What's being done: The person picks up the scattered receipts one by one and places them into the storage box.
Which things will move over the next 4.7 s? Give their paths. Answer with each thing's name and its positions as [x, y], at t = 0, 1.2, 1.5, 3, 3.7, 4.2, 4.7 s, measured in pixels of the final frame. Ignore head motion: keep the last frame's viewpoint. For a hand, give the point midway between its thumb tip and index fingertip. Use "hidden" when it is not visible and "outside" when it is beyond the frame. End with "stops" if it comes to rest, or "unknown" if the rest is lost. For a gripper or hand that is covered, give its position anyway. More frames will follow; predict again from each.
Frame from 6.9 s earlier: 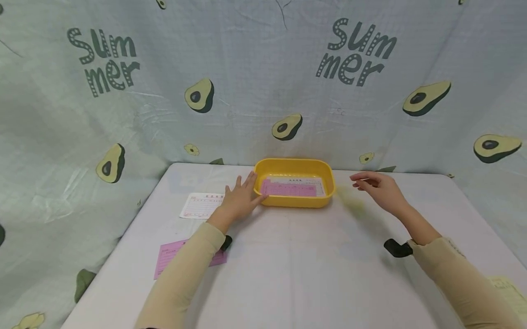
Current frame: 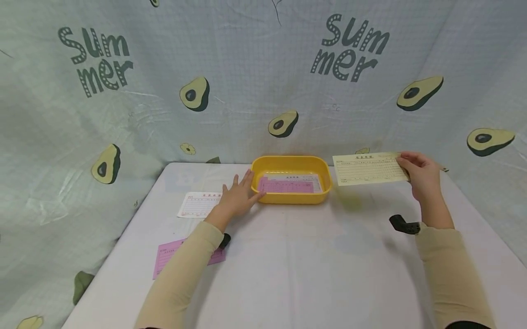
pale yellow receipt: [371, 169] [309, 171] [301, 171] [290, 184] stops
right hand: [394, 155] [332, 159] [323, 159] [304, 165] [317, 172] [319, 176] [320, 179]

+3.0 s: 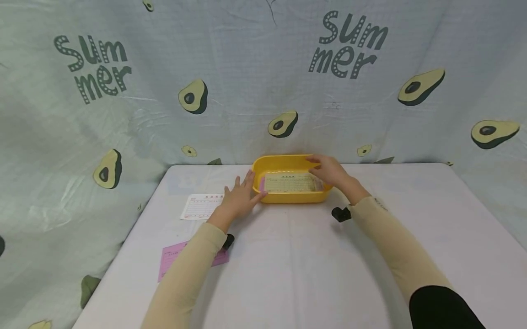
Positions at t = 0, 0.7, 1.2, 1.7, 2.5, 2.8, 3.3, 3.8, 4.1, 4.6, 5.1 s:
right hand: [304, 165] [318, 171] [321, 176] [321, 178] unknown

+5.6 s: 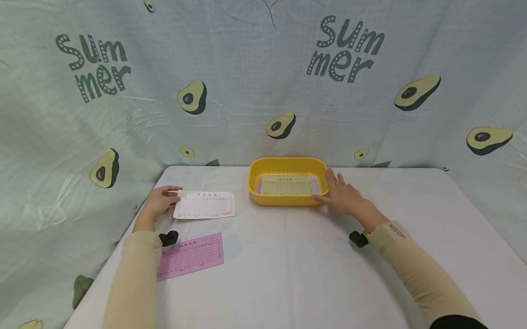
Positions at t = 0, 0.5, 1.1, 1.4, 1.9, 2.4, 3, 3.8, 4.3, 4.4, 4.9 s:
white receipt: [204, 205] [204, 194] [204, 178] [211, 172] [234, 173] [258, 172] [282, 172] [292, 179] [292, 179] [292, 181] [292, 184]
left hand: [177, 193] [174, 185] [171, 173] [177, 170] [200, 167] [225, 167] [250, 166] [265, 167] [264, 166] [265, 165] [268, 164]

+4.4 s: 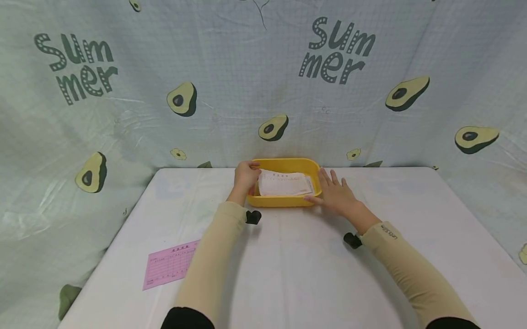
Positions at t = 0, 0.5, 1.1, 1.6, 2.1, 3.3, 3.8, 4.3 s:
left hand: [257, 167] [260, 166] [247, 164] [230, 168] [211, 196] [159, 247] [149, 251] [145, 258]

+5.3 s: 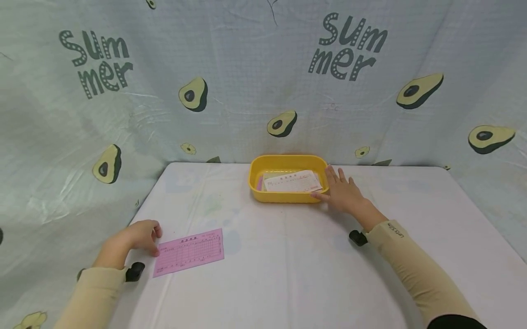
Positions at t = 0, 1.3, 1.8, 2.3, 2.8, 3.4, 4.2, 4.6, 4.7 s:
pink receipt: [189, 252] [187, 252] [188, 252] [186, 252] [187, 249] [187, 235] [193, 203] [205, 186] [209, 184]
left hand: [156, 245] [156, 246] [156, 247] [155, 248] [157, 241] [158, 224] [165, 195] [174, 183] [177, 181]

